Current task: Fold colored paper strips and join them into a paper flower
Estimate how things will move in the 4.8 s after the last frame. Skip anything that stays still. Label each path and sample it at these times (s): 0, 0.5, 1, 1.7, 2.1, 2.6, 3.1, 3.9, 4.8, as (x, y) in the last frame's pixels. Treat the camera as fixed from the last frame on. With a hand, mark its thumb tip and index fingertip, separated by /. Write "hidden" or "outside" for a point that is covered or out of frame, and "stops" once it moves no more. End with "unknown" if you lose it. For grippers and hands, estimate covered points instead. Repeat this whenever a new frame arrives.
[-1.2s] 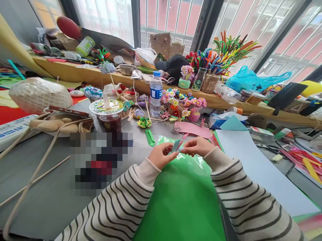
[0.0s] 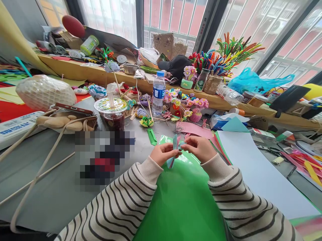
blue and pink folded paper flower: (176, 147) (176, 146) (179, 143) (178, 147) (179, 155) (181, 154) (174, 147) (177, 149) (178, 143)
left hand: (182, 152)/(180, 147) (181, 150)/(180, 144) (181, 150)/(180, 142) (183, 153)/(179, 144) (177, 147)/(182, 144) (181, 152)/(182, 147) (174, 143)/(175, 143) (175, 149)/(177, 145) (179, 153)/(178, 139)
right hand: (181, 146)/(184, 146) (181, 144)/(185, 146) (182, 146)/(185, 144) (184, 146)/(186, 144) (183, 152)/(185, 152) (190, 149)/(186, 153) (187, 157)/(181, 154) (192, 157)/(194, 154) (186, 157)/(179, 149)

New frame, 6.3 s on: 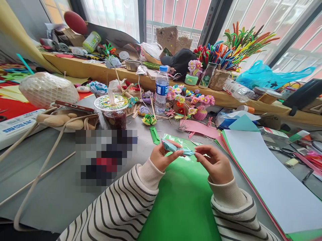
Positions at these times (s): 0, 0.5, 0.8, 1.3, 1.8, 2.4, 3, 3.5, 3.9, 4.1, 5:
left hand: (183, 152)/(180, 149) (183, 152)/(179, 148) (183, 151)/(179, 148) (184, 150)/(181, 150) (185, 150)/(180, 154) (187, 157)/(186, 153) (189, 161)/(188, 154) (189, 162)/(189, 156) (182, 151)/(183, 148) (183, 152)/(183, 150) (183, 149)/(184, 154)
right hand: (196, 155)/(196, 151) (190, 157)/(190, 157) (190, 158)/(190, 160) (190, 160)/(185, 157) (187, 160)/(183, 160) (189, 158)/(183, 157) (190, 159)/(187, 158) (191, 160)/(188, 161) (190, 159)/(187, 157) (192, 159)/(189, 157) (195, 160)/(189, 152)

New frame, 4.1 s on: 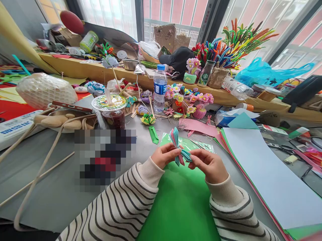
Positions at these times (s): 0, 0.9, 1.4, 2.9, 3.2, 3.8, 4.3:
blue and pink folded paper flower: (180, 149) (180, 152) (185, 154) (185, 150) (183, 147) (181, 151) (181, 150)
left hand: (181, 151)/(182, 149) (181, 148)/(182, 153) (189, 161)/(188, 159) (187, 158)/(186, 147) (184, 152)/(186, 144) stops
right hand: (190, 158)/(188, 156) (194, 159)/(187, 151) (194, 151)/(192, 150) (191, 153)/(196, 150) (192, 150)/(194, 150) (194, 146)/(191, 149) (191, 148)/(189, 148)

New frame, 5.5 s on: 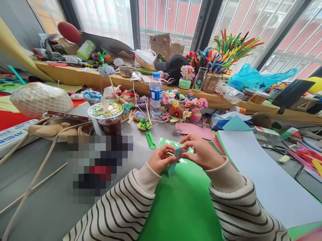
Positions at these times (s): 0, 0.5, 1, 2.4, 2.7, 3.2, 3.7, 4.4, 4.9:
blue and pink folded paper flower: (177, 156) (176, 155) (174, 154) (173, 153) (170, 152) (168, 147) (167, 147) (167, 154) (177, 154)
left hand: (180, 158)/(176, 152) (181, 162)/(177, 149) (178, 159)/(177, 153) (178, 156)/(175, 150) (176, 152)/(173, 149) (173, 150)/(168, 147) (173, 149)/(169, 146) (170, 147)/(171, 148) (175, 152)/(174, 151)
right hand: (181, 156)/(181, 154) (179, 153)/(181, 153) (181, 152)/(184, 154) (179, 151)/(182, 150) (175, 147)/(177, 149) (173, 146)/(175, 146) (172, 145)/(173, 147) (176, 145)/(174, 145) (180, 149)/(177, 146)

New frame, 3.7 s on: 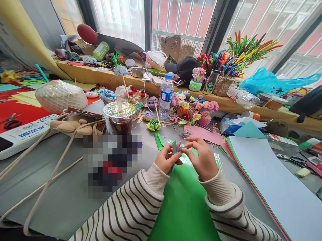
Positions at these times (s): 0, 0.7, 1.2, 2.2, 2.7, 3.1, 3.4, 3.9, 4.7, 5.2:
blue and pink folded paper flower: (178, 149) (178, 156) (189, 157) (190, 173) (191, 174) (191, 173) (192, 171) (191, 169) (193, 166) (193, 165)
left hand: (184, 152)/(180, 149) (181, 150)/(181, 150) (188, 156)/(185, 154) (192, 165)/(188, 162) (192, 167)/(187, 160) (191, 164)/(187, 159) (193, 162)/(189, 157) (193, 162)/(188, 156) (195, 159)/(190, 154) (195, 158)/(191, 153)
right hand: (183, 148)/(184, 150) (188, 148)/(185, 148) (192, 153)/(188, 150) (190, 166)/(193, 165) (190, 165)/(194, 164) (190, 162)/(193, 161) (192, 160)/(194, 161) (191, 159)/(193, 160) (194, 158)/(196, 158) (194, 157)/(196, 158)

